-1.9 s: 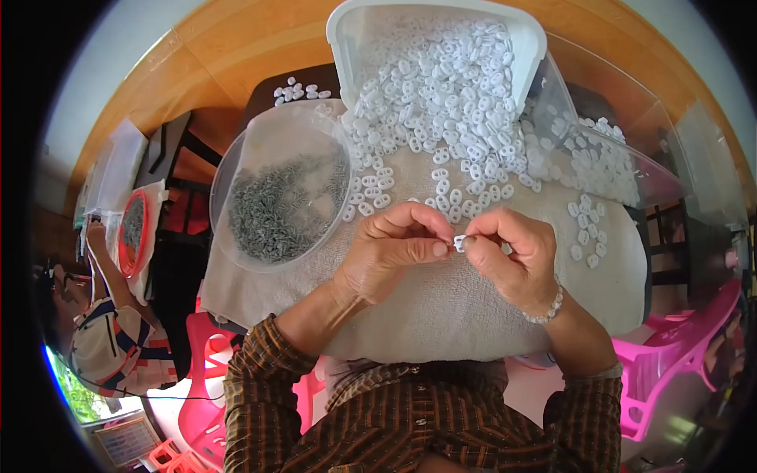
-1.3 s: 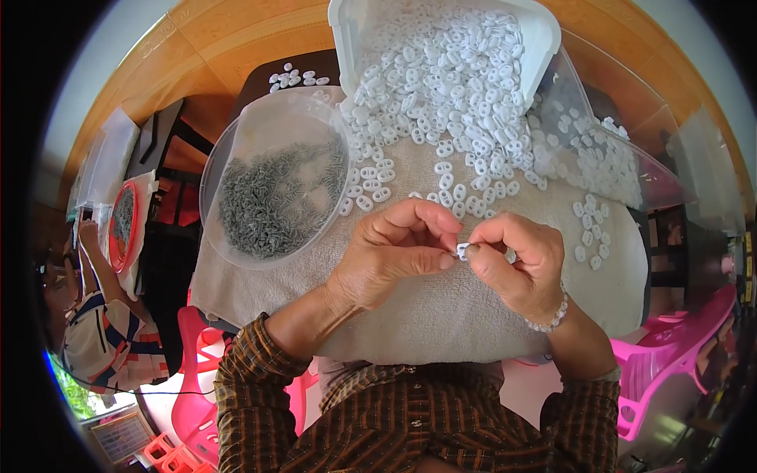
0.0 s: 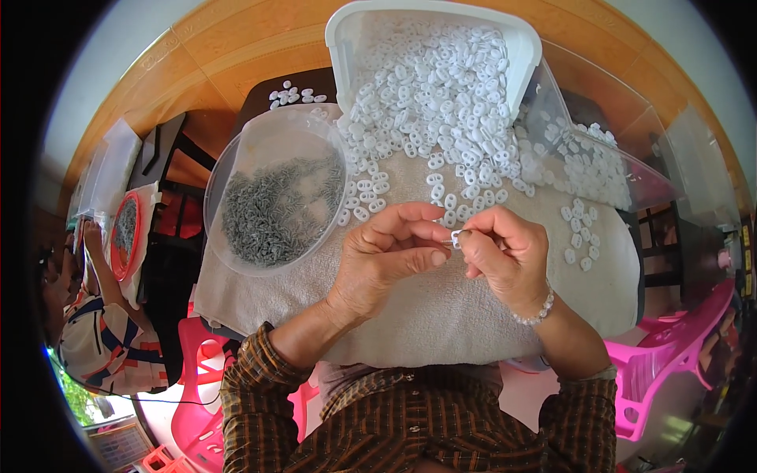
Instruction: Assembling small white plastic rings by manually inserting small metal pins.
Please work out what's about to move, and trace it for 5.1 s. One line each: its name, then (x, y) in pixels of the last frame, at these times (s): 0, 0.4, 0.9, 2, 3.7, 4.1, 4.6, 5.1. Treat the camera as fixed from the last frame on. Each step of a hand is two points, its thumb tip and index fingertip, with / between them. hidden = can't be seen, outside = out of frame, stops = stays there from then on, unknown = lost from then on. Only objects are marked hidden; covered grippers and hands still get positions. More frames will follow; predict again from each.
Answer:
white plastic ring piece: (457, 239) (456, 237) (451, 240) (480, 219) (472, 220) (467, 230) (472, 238) (467, 246)
white plastic ring piece: (425, 210) (425, 210) (425, 210) hidden hidden (450, 233) (442, 233) (447, 240)
small metal pin: (446, 242) (448, 241) hidden hidden (461, 220) (461, 228) (459, 240) (458, 247)
left hand: (434, 254)/(435, 212) (437, 248)/(443, 235) (434, 252)/(443, 247) (433, 240)/(432, 230) (435, 230)/(447, 218) (430, 230)/(442, 218) (435, 237)/(446, 216) (438, 239)/(452, 228)
right hand: (466, 234)/(467, 239) (465, 233)/(468, 235) (459, 238)/(464, 239) (493, 210)/(489, 218) (485, 212)/(475, 217) (481, 223)/(472, 225) (479, 235)/(479, 236) (476, 246)/(483, 245)

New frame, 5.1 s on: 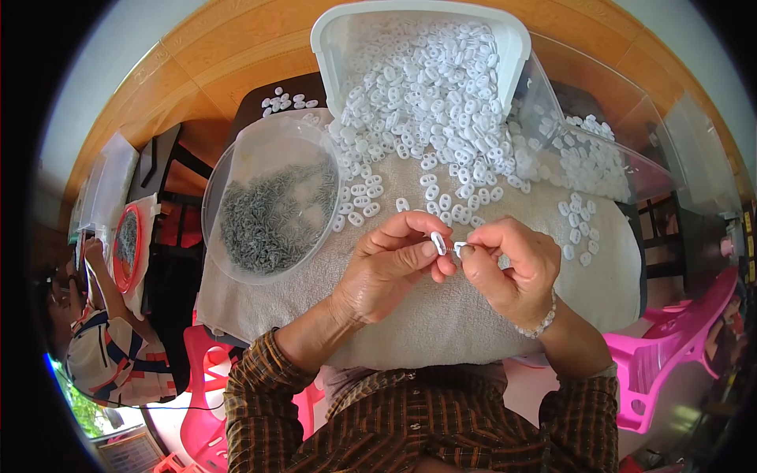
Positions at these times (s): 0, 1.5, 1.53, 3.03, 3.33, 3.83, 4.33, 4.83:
white plastic ring piece: (460, 248) (453, 249) (452, 249) (450, 249) (452, 253) (456, 262) stops
white plastic ring piece: (439, 244) (442, 247) (442, 246) (439, 240) (442, 246) (446, 252) stops
left hand: (431, 242)/(445, 230) (435, 253)/(447, 237) (435, 254)/(446, 237) (429, 243)/(432, 205) (430, 250)/(435, 215) (435, 255)/(437, 227) (438, 260)/(443, 228) (439, 262)/(442, 233)
right hand: (469, 247)/(477, 246) (462, 247)/(470, 246) (462, 248)/(469, 247) (455, 250)/(440, 226) (460, 260)/(436, 233) (461, 272)/(442, 241) (458, 273)/(444, 244) (459, 272)/(448, 245)

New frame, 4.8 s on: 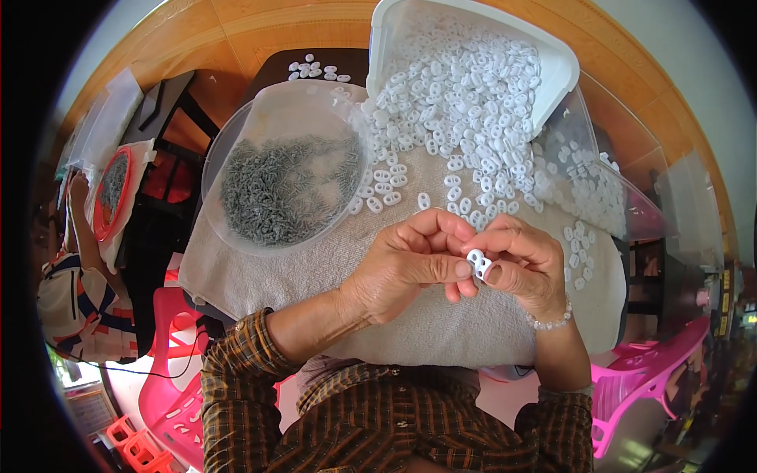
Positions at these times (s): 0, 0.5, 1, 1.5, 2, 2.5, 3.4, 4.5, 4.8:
white plastic ring piece: (475, 258) (473, 258) (470, 264) (468, 266) (464, 268) (471, 252) hidden hidden hidden
left hand: (463, 263)/(470, 235) (463, 264)/(470, 234) (462, 272)/(468, 240) (459, 272)/(466, 239) (456, 270)/(459, 240) (461, 260)/(467, 214) (450, 246)/(454, 241) (448, 233)/(451, 228) (440, 215)/(452, 217)
right hand: (486, 276)/(473, 248) (482, 273)/(470, 248) (475, 281)/(469, 253) (470, 279)/(469, 252) (467, 278)/(465, 255) (478, 260)/(483, 246) (574, 243)/(580, 245) (474, 201)/(476, 199) (458, 217)/(460, 215)

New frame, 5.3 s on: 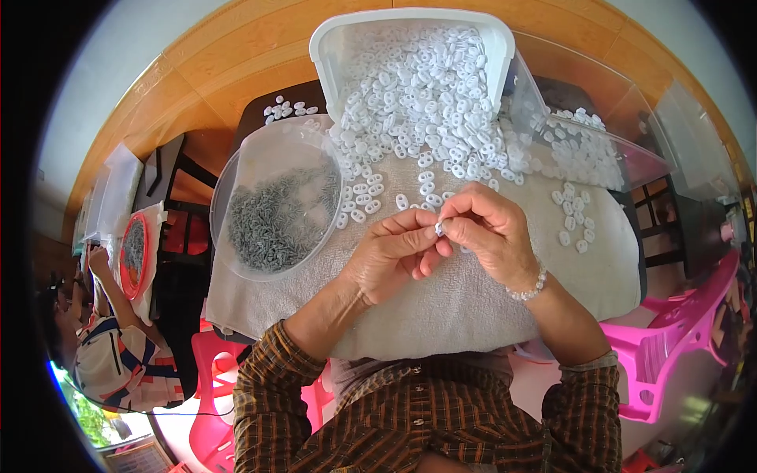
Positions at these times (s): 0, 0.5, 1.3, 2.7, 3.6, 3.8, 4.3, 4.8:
left hand: (428, 222)/(444, 225) (430, 225)/(441, 225) (284, 212)/(290, 207) (418, 230)/(415, 213) (422, 240)/(420, 219) (420, 241)/(420, 218) (423, 244)/(425, 216) (426, 237)/(426, 202)
right hand: (451, 221)/(449, 220) (451, 219)/(451, 219) (443, 224)/(441, 223) (451, 231)/(454, 231) (450, 239)/(455, 235) (447, 237)/(455, 234) (448, 232)/(455, 233) (455, 226)/(461, 228)

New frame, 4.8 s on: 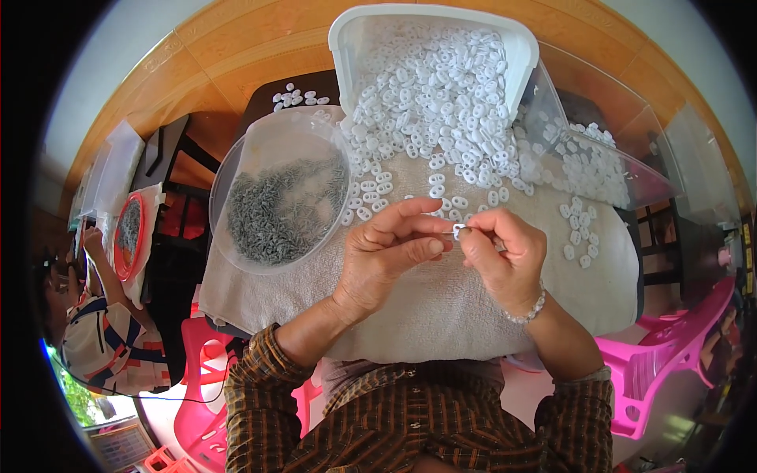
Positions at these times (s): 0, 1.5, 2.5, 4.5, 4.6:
white plastic ring piece: (459, 231) (482, 205) (464, 236) (463, 244) (463, 244)
white plastic ring piece: hidden hidden (439, 222) (444, 239) (444, 239)
left hand: (434, 242)/(436, 206) (434, 225)/(436, 214) (432, 229)/(439, 216) (435, 239)/(444, 228) (435, 240)/(444, 228)
right hand: (464, 233)/(470, 235) (491, 205)/(487, 210) (472, 233)/(471, 236) (475, 244)/(482, 245) (476, 244)/(482, 245)

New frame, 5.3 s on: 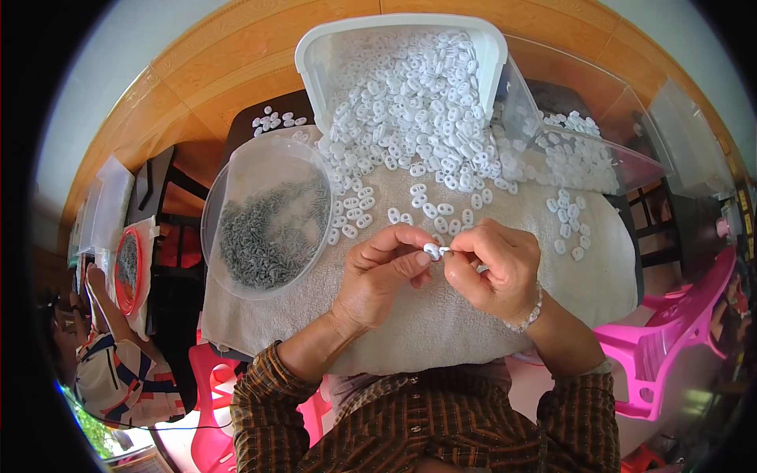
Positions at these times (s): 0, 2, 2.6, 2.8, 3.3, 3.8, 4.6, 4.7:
left hand: (422, 256)/(429, 242) (418, 254)/(425, 240) (419, 251)/(428, 241) (424, 255)/(443, 251) (423, 256)/(441, 251) (422, 251)/(435, 257) stops
right hand: (458, 250)/(463, 251) (443, 268)/(427, 233) (451, 270)/(435, 241) (450, 273)/(432, 242) (446, 271)/(427, 243) (449, 258)/(458, 255) (459, 250)/(460, 253) (457, 251)/(458, 252)

